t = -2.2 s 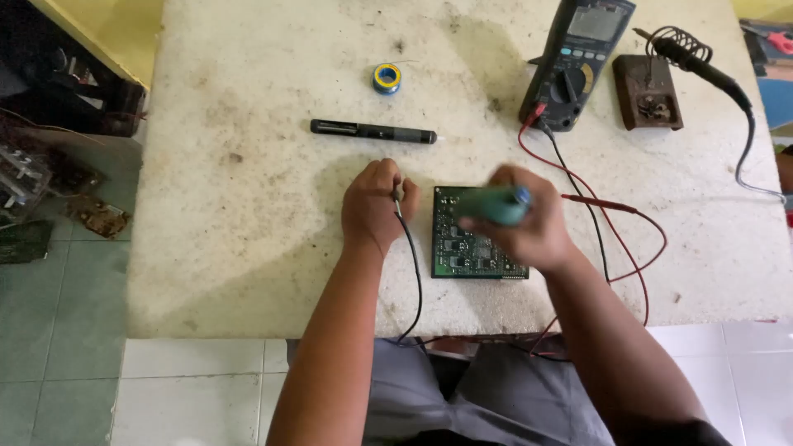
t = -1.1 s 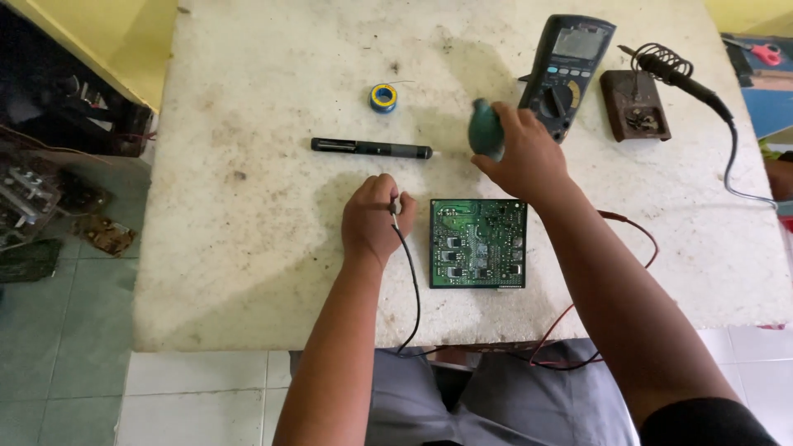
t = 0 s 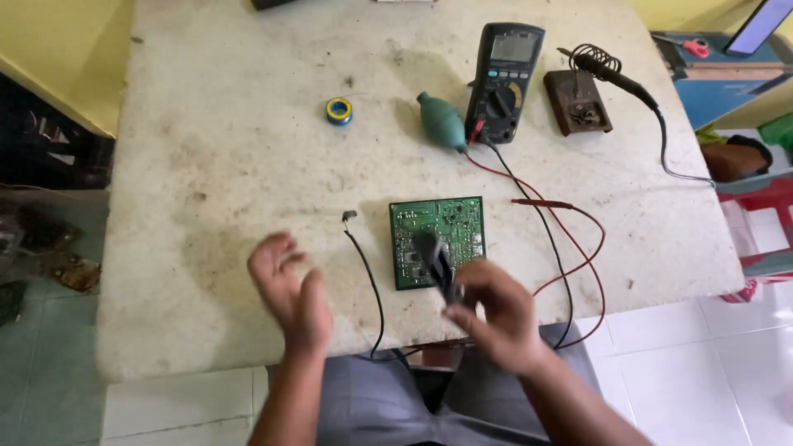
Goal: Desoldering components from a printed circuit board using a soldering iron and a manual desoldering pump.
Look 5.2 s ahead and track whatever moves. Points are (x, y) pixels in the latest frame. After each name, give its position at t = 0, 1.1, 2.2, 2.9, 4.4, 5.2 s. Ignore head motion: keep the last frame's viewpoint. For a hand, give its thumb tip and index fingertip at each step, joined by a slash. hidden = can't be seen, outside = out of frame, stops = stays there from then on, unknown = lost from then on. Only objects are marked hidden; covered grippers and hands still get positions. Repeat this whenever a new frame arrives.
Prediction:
black desoldering pump: (440, 268) (259, 299) (236, 303) (225, 312) stops
black soldering iron: (610, 76) (610, 76) (624, 68) (649, 95) (622, 438) hidden
brown soldering iron stand with coil: (577, 99) (577, 99) (577, 99) (588, 113) (595, 114) (595, 114)
left hand: (315, 274)/(285, 240) (227, 303)/(286, 296) (265, 296)/(261, 290) (257, 301)/(258, 295) stops
right hand: (446, 312)/(454, 298) (628, 295)/(631, 294) (637, 65)/(639, 64) (669, 87)/(666, 90) (736, 274)/(712, 260) (718, 318)/(710, 309)

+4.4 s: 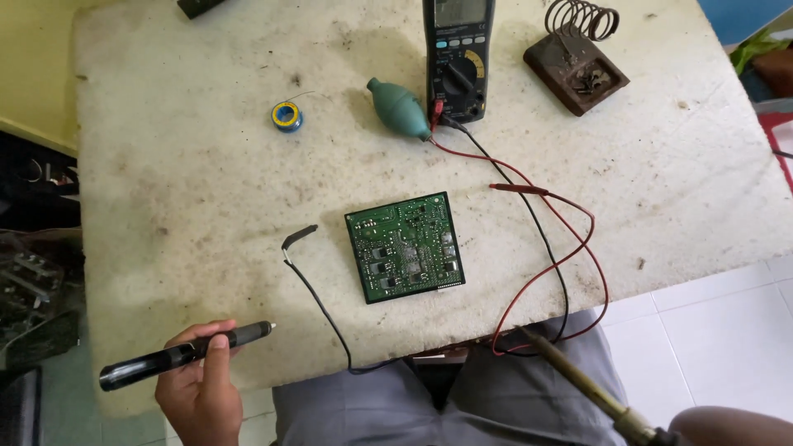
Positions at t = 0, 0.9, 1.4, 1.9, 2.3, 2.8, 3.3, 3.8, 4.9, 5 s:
black desoldering pump: (188, 353) (185, 354) (186, 351) (183, 357) (188, 380) (350, 344) (377, 324) (386, 333) (388, 324) (388, 321)
black soldering iron: (644, 431) hidden hidden hidden (570, 327) (528, 278) (544, 278) (546, 291) stops
left hand: (219, 336)/(221, 331) (215, 338)/(218, 331) (215, 337)/(219, 329) (211, 341)/(212, 336) (205, 371)/(206, 357) (366, 346)/(359, 330) (389, 326)/(381, 311) (400, 339)/(392, 320) (400, 328)/(395, 310) (401, 324)/(397, 307)
right hand: (782, 235)/(752, 219) (761, 288)/(752, 278) (740, 310)/(742, 305) unknown

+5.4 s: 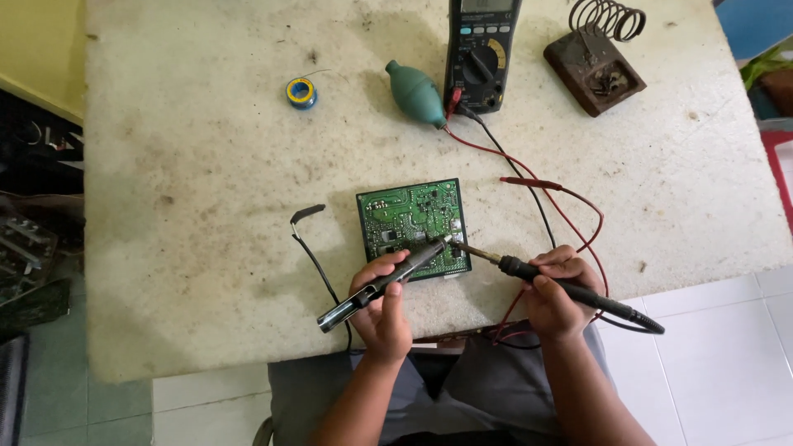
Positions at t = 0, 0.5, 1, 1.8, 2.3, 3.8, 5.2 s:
black desoldering pump: (384, 281) (382, 291) (384, 290) (223, 375) (247, 339) (190, 352) (387, 293)
black soldering iron: (548, 278) (548, 279) (548, 278) (557, 280) (556, 280) (564, 290) (560, 291)
left hand: (395, 284)/(389, 272) (393, 290)/(388, 281) (392, 287)/(389, 280) outside/(259, 372) (205, 369)/(280, 327) (189, 340)/(197, 343) (401, 291)/(396, 282)
right hand: (534, 281)/(546, 278) (533, 280)/(546, 279) (534, 280)/(547, 279) (554, 279)/(555, 276) (554, 280)/(553, 275) (553, 288)/(556, 283) (546, 289)/(552, 288)

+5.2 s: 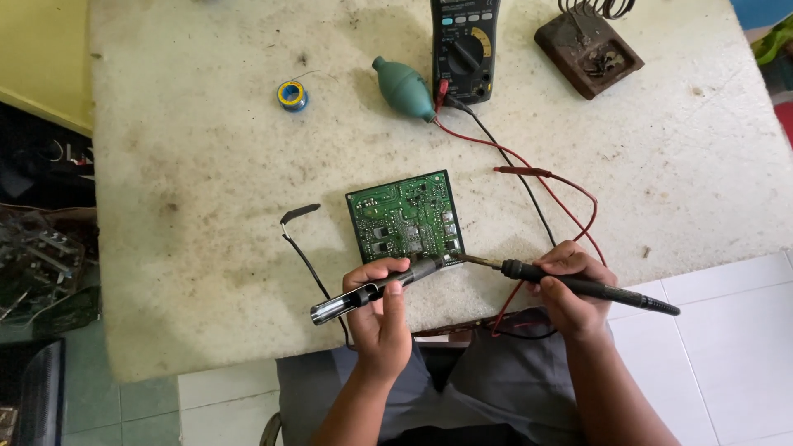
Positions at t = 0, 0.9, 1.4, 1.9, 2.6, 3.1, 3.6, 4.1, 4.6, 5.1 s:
black desoldering pump: (378, 289) (147, 364) (167, 356) (205, 325) (202, 322) (168, 348) (144, 365) (200, 335) (204, 334) (184, 349)
left hand: (392, 286)/(387, 278) (131, 368)/(141, 356) (103, 442)/(195, 355) (164, 348)/(226, 314) (202, 319)/(202, 309) (192, 328)/(186, 328) (121, 387)/(148, 366) (137, 369)/(224, 328) (197, 332)/(193, 331) (201, 338)/(199, 334)
right hand: (543, 279)/(549, 277) (560, 282)/(557, 272) stops

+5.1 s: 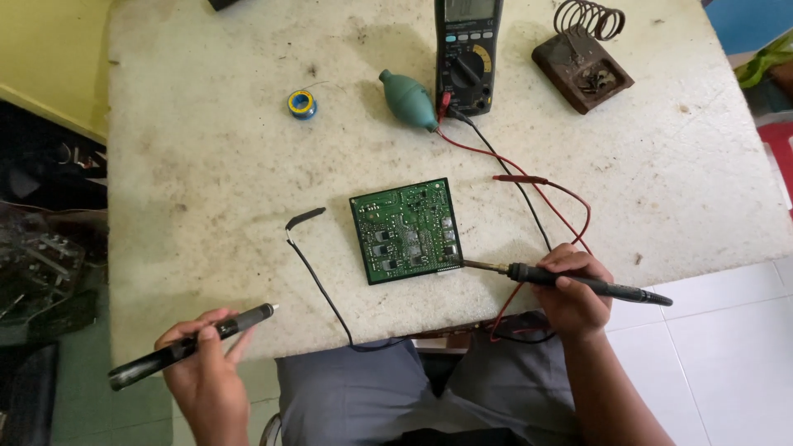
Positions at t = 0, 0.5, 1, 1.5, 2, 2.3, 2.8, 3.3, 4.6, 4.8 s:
black desoldering pump: (193, 344) (312, 326) (375, 286) (378, 286) (378, 287) (378, 287) (378, 287) (378, 288) (214, 345) (217, 333)
black soldering iron: (561, 281) (554, 250) (556, 259) (548, 261) stops
left hand: (210, 334)/(208, 329) (311, 331)/(300, 317) (378, 288)/(367, 283) (382, 287)/(371, 282) (385, 287)/(372, 283) (385, 287)/(373, 282) (386, 286)/(375, 283) (386, 286)/(375, 283) (159, 404)/(236, 342) (169, 367)/(241, 326)
right hand: (561, 284)/(552, 272) (547, 253)/(547, 243) (543, 267)/(552, 258) (533, 265)/(541, 257) (531, 264)/(538, 256) (532, 265)/(541, 257) (531, 266)/(540, 257) (532, 267)/(539, 257) (540, 261)/(541, 252) (540, 261)/(541, 252)

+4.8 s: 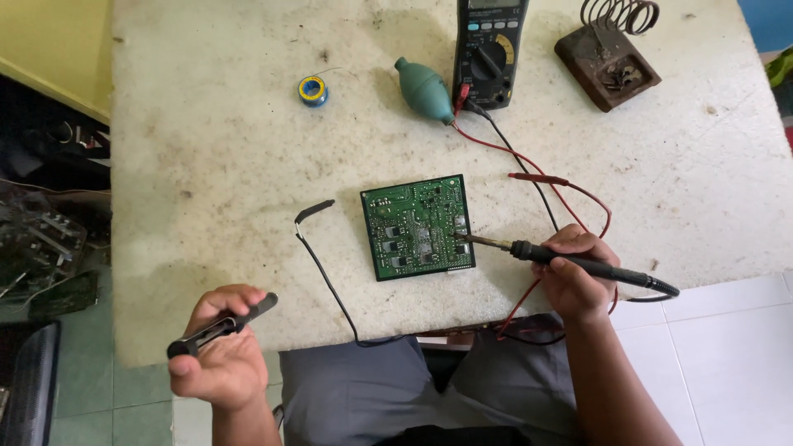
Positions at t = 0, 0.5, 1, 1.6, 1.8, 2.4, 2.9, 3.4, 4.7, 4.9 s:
black desoldering pump: (223, 326) (231, 320) (223, 326) (200, 331) (192, 339) (319, 338) (389, 333) (377, 301) (377, 284) (379, 289)
black soldering iron: (564, 260) (565, 259) (564, 260) (562, 259) (563, 260) (543, 279) (537, 267) (546, 261) (538, 262) (535, 260)
left hand: (174, 360)/(247, 318) (223, 322)/(229, 310) (231, 326)/(223, 315) (223, 317)/(209, 319) (215, 326)/(194, 327) (324, 343)/(299, 327) (406, 343)/(379, 339) (391, 303)/(366, 305) (386, 291)/(371, 276) (390, 296)/(376, 281)
right hand: (554, 263)/(556, 254) (556, 263)/(557, 253) (557, 263)/(557, 253) (555, 262)/(556, 253) (555, 262)/(555, 252) (526, 285)/(530, 272) (526, 272)/(528, 262) (534, 264)/(542, 255) (522, 263)/(532, 255) (519, 263)/(529, 255)

